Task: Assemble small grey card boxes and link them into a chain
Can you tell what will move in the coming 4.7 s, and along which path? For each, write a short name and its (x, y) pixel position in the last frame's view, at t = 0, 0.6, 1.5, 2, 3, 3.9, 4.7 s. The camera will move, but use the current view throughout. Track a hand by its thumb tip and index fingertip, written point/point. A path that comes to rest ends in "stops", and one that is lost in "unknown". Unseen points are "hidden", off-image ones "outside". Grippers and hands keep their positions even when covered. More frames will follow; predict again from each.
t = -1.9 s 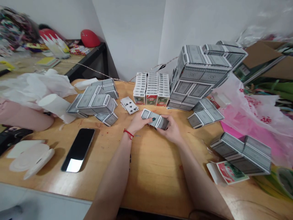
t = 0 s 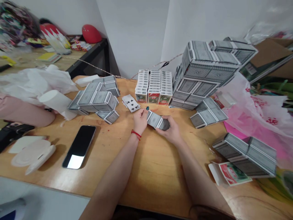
grey linked playing-card strip: (157, 120) (154, 120) (157, 118) (156, 114) (147, 116) (155, 115) (169, 125)
left hand: (148, 109)/(150, 113) (143, 108)/(145, 111) (146, 108)/(148, 109) (147, 108)/(147, 109) (140, 107)/(141, 106) (141, 107)/(145, 105) (158, 119)/(159, 110)
right hand: (157, 129)/(161, 119) (157, 129)/(161, 119) (157, 127)/(166, 110) (162, 122)/(173, 107) (154, 129)/(158, 115) (161, 124)/(162, 112) (166, 120)/(164, 119)

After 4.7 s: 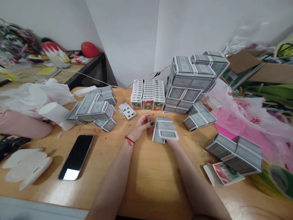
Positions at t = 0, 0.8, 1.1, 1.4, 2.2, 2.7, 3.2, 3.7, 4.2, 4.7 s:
grey linked playing-card strip: (164, 130) (154, 127) (161, 129) (166, 134) (163, 137) (160, 123) (163, 137) (155, 128) (148, 135) (145, 137)
left hand: (152, 124)/(153, 116) (156, 129)/(157, 127) (161, 138)/(165, 133) (163, 141)/(170, 135) (167, 143)/(168, 138) (160, 130)/(163, 125) (149, 128)/(158, 119) (152, 126)/(161, 128) (147, 123)/(153, 128) (137, 120)/(145, 122)
right hand: (161, 125)/(158, 124) (161, 122)/(158, 117) (166, 121)/(163, 121) unknown

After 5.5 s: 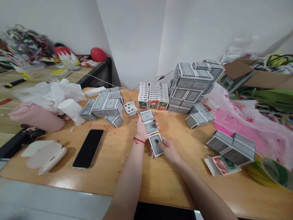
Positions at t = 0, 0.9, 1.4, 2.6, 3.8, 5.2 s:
left hand: (140, 113)/(155, 114) (142, 114)/(155, 116) (145, 115)/(159, 117) stops
right hand: (157, 141)/(156, 142) (158, 138)/(158, 140) (159, 139)/(160, 143) (158, 139)/(159, 145) (159, 137)/(160, 144) (159, 141)/(160, 147)

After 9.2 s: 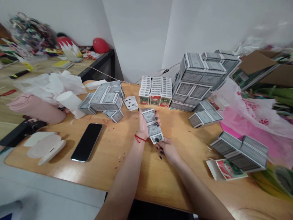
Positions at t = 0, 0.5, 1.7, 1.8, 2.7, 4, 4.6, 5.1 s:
grey linked playing-card strip: (153, 125) (156, 125) (154, 125) (154, 125) (154, 125) (154, 119) (164, 147) (163, 144)
left hand: (141, 109)/(155, 113) (146, 111)/(160, 115) (143, 112)/(156, 115) (143, 112)/(156, 115) (143, 111)/(157, 116) (157, 116)/(167, 115) (169, 125)/(169, 119) (164, 119)/(163, 116)
right hand: (155, 140)/(158, 146) (157, 138)/(159, 145) (157, 137)/(158, 143) (157, 137)/(158, 143) (158, 139)/(160, 146) (177, 129)/(181, 119) (173, 123)/(174, 120) (169, 119)/(169, 116)

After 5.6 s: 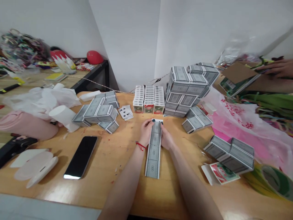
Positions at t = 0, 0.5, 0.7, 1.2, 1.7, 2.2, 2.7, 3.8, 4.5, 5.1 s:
grey linked playing-card strip: (154, 149) (165, 153) (165, 153) (165, 154) (165, 154) (165, 154) (164, 155) (171, 136) (168, 131) (144, 137)
left hand: (154, 122)/(154, 122) (156, 125)/(157, 127) (157, 124)/(158, 126) (156, 125)/(157, 127) (157, 125)/(157, 128) (156, 124)/(157, 128) (156, 124)/(156, 128) (171, 149)/(167, 129) (167, 142)/(165, 131) (164, 135)/(162, 122)
right hand: (161, 124)/(154, 126) (162, 123)/(154, 130) (162, 123)/(155, 131) (161, 124)/(156, 132) (161, 125)/(157, 133) (161, 125)/(156, 134) (160, 125)/(156, 136) (192, 123)/(180, 119) (181, 122)/(172, 120) (165, 127)/(165, 127)

